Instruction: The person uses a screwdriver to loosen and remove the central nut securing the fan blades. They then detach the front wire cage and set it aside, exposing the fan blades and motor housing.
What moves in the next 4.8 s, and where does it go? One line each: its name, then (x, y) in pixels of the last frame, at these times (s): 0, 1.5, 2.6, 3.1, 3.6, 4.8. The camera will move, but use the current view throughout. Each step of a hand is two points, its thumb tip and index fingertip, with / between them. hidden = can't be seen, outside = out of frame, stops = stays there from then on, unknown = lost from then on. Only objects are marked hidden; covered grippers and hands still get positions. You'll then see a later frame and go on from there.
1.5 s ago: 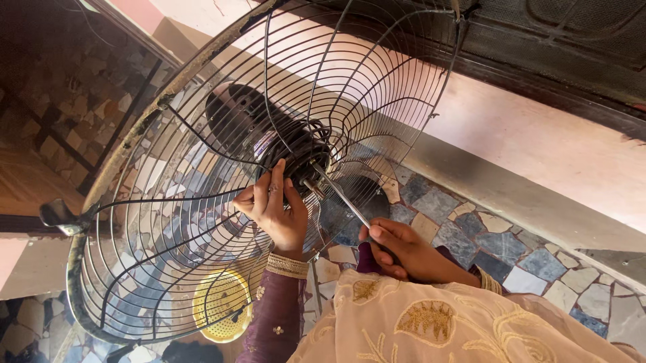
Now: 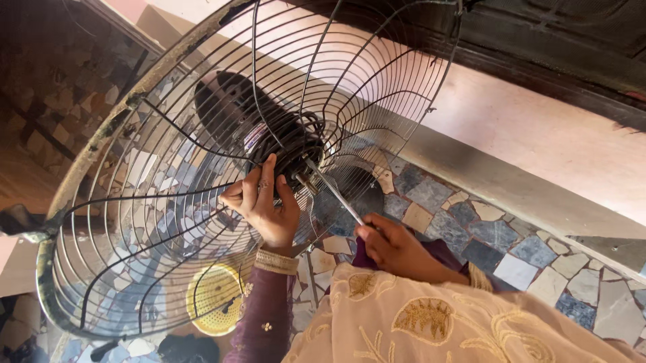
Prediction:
black-handled screwdriver: (359, 221) (357, 221) (382, 211) (365, 208) (322, 232) (342, 229)
round wire fan cage: (262, 161) (261, 159) (275, 154) (279, 158) (292, 148) (291, 147)
left hand: (278, 173)/(271, 156) (275, 171)/(270, 155) (276, 177)/(271, 164) (376, 248)/(349, 222) (328, 255)/(311, 243) (358, 251)/(338, 249)
right hand: (363, 228)/(360, 235) (366, 226)/(357, 240) (390, 221)/(378, 227) (364, 229)/(351, 217) (343, 153)/(345, 141) (331, 154)/(330, 151)

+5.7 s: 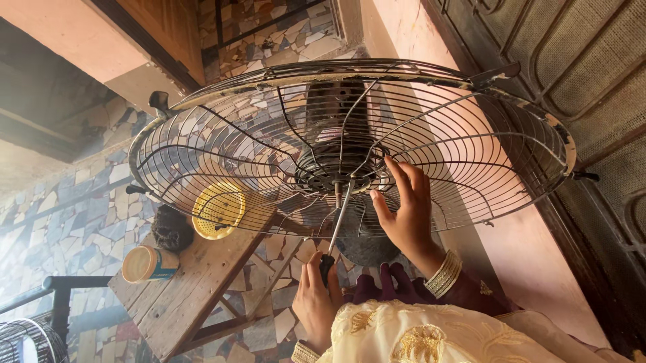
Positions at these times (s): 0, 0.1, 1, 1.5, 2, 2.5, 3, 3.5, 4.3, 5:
left hand: (332, 267)/(319, 253) (335, 267)/(323, 252) (338, 259)/(333, 263) (334, 261)/(325, 253) (337, 260)/(329, 256) (343, 258)/(335, 257) (344, 262)/(338, 260) (342, 256)/(337, 252) (339, 254)/(330, 240) (341, 255)/(333, 244)
right hand: (372, 192)/(386, 161) (374, 189)/(385, 161) (378, 181)/(380, 170) (383, 181)/(385, 170) (379, 178)/(381, 166) (379, 177)/(381, 164) (380, 181)/(382, 168) (374, 180)/(375, 161) (351, 191)/(351, 187) (345, 190)/(345, 189)

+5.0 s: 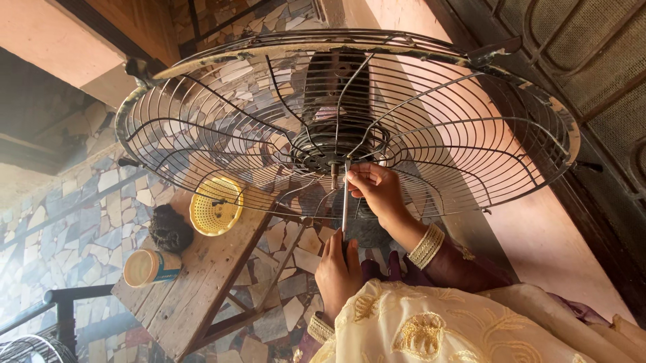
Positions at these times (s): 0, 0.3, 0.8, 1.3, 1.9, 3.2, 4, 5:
black-handled screwdriver: (344, 223) (347, 221) (350, 221) (355, 224) (354, 227) (352, 227) (361, 232) (364, 230)
round wire fan cage: (341, 130) (341, 130) (341, 130) (341, 130) (344, 140) (346, 139) (348, 144) (352, 141)
left hand: (352, 241)/(342, 230) (355, 241)/(345, 231) (358, 242)/(348, 231) (364, 243)/(353, 243) (366, 245)/(348, 229) (359, 245)/(356, 246) (360, 241)/(378, 236) (373, 243)/(363, 241)
right hand: (349, 174)/(348, 172) (350, 175)/(348, 175) (355, 174)/(353, 176) (370, 172)/(369, 167) (378, 183)/(395, 136) (397, 169)/(390, 145) (396, 165)/(390, 145) (372, 164)/(358, 170)

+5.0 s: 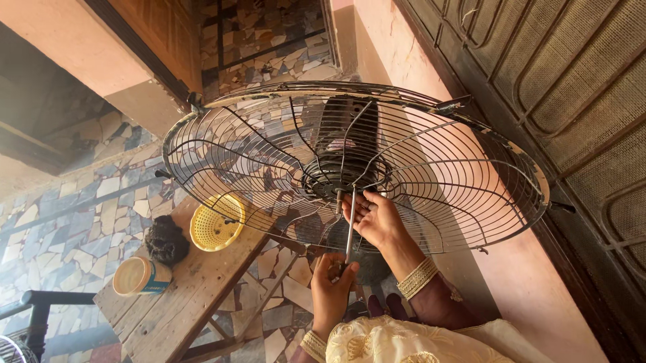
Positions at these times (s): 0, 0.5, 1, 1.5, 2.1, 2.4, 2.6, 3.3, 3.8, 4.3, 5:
black-handled screwdriver: (349, 252) (343, 254) (339, 246) (339, 241) (343, 248) (342, 250) (345, 249) (347, 249) (341, 249) (344, 253) (348, 259)
left hand: (356, 265)/(347, 263) (332, 261)/(349, 264) (341, 268)/(335, 251) (343, 267)/(334, 248) (349, 273)/(339, 254) (347, 275)/(339, 255) (348, 275)/(340, 254) (350, 273)/(341, 253) (346, 272)/(336, 254) (346, 271)/(345, 255) (357, 276)/(351, 273)
right hand: (365, 192)/(352, 196) (366, 193)/(354, 194) (361, 199)/(351, 200) (356, 204)/(356, 196) (400, 90)/(405, 82) (411, 76)/(423, 81) (420, 69)/(436, 80) (426, 89)/(441, 81) (482, 115)/(492, 114) (483, 116)/(491, 111) (361, 201)/(346, 204)

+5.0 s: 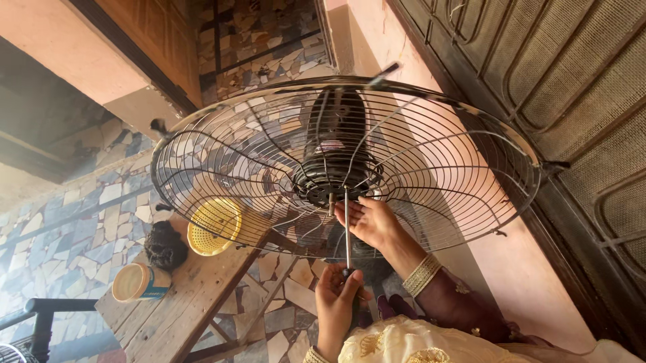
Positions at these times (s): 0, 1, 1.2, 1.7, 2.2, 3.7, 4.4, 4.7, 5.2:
left hand: (357, 272)/(351, 269) (353, 269)/(345, 268) (348, 268)/(347, 269) (352, 270)/(344, 265) (332, 271)/(339, 270) (344, 272)/(330, 262) (347, 267)/(339, 263) (337, 267)/(342, 260) (342, 266)/(344, 266)
right hand: (359, 197)/(345, 201) (353, 189)/(334, 193) (352, 188)/(333, 193) (353, 188)/(336, 196) (354, 188)/(339, 193) (351, 187)/(338, 192) (350, 185)/(337, 188) stops

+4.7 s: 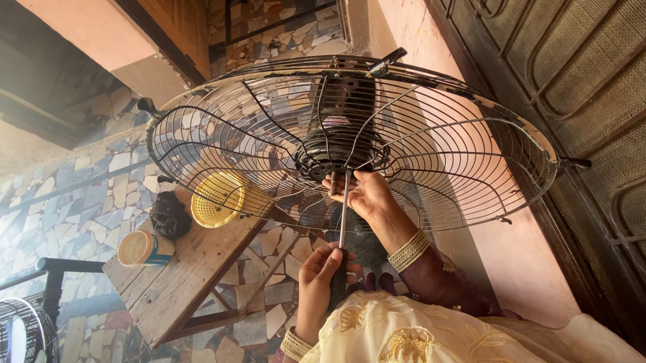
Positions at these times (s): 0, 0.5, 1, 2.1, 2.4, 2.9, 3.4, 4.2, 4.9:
left hand: (336, 252)/(342, 246) (341, 252)/(343, 251) (347, 253)/(337, 247) (332, 251)/(334, 252) (337, 252)/(331, 248) (333, 253)/(328, 250) (330, 255)/(333, 254) (339, 264)/(335, 260) (336, 260)/(340, 263)
right hand: (355, 170)/(343, 173) (357, 170)/(343, 171) (357, 169)/(345, 169) (356, 166)/(343, 166) (356, 167)/(344, 167) (360, 170)/(338, 174) (360, 172)/(340, 176) (366, 178)/(344, 182) (365, 177)/(342, 182)

